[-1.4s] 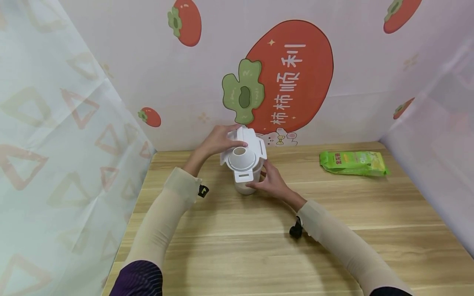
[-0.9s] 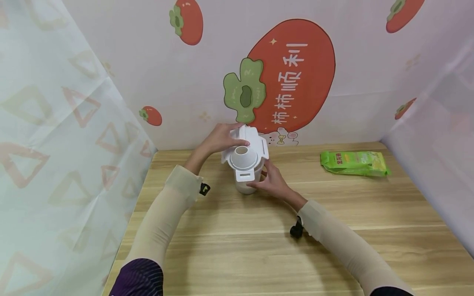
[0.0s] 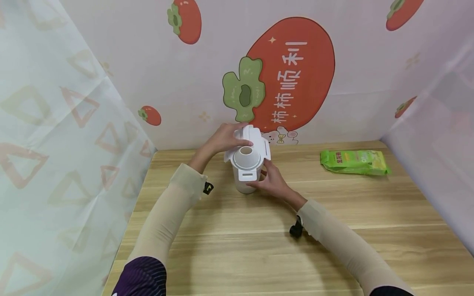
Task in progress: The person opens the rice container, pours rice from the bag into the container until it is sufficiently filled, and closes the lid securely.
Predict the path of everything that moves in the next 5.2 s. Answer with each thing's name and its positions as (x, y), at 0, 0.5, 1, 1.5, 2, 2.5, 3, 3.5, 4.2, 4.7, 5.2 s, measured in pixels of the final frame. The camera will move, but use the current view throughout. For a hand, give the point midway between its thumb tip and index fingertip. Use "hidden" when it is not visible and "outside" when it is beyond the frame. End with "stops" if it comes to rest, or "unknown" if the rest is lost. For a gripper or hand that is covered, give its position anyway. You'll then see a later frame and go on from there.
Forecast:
left hand: (251, 134) (252, 134) (251, 134) (250, 133) (243, 129) (234, 131) (232, 140) (233, 144) stops
right hand: (249, 168) (249, 168) (250, 167) (253, 170) (267, 165) (276, 154) (271, 148) (263, 148) stops

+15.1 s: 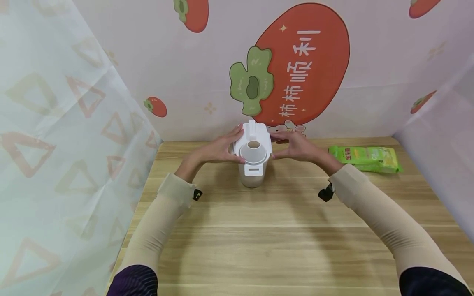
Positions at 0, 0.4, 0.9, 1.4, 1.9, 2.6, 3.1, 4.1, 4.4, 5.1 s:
left hand: (244, 145) (244, 145) (244, 146) (245, 146) (245, 146) (244, 146) (244, 146) (241, 127) (244, 126) (247, 127)
right hand: (270, 146) (269, 146) (269, 146) (268, 146) (269, 146) (268, 147) (269, 147) (270, 146) (261, 153) (255, 154)

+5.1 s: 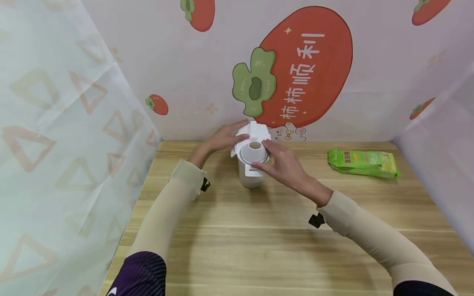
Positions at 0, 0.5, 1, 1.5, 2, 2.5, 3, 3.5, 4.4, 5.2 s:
translucent rice container: (252, 174) (256, 173) (258, 171) (258, 170) (257, 170) (256, 168) stops
left hand: (249, 128) (246, 130) (244, 133) (248, 130) (253, 131) (248, 135) (243, 140) (242, 141) (249, 139) (249, 140)
right hand: (256, 155) (265, 152) (272, 148) (274, 150) (270, 153) (274, 149) (276, 146) (276, 144) (284, 145) (284, 148)

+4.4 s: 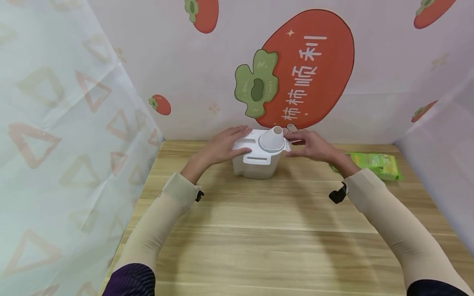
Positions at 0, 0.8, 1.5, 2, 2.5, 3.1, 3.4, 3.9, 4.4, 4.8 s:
right hand: (285, 146) (286, 149) (284, 149) (284, 149) (283, 149) (283, 143) (281, 145) (276, 142) (278, 135) (277, 132)

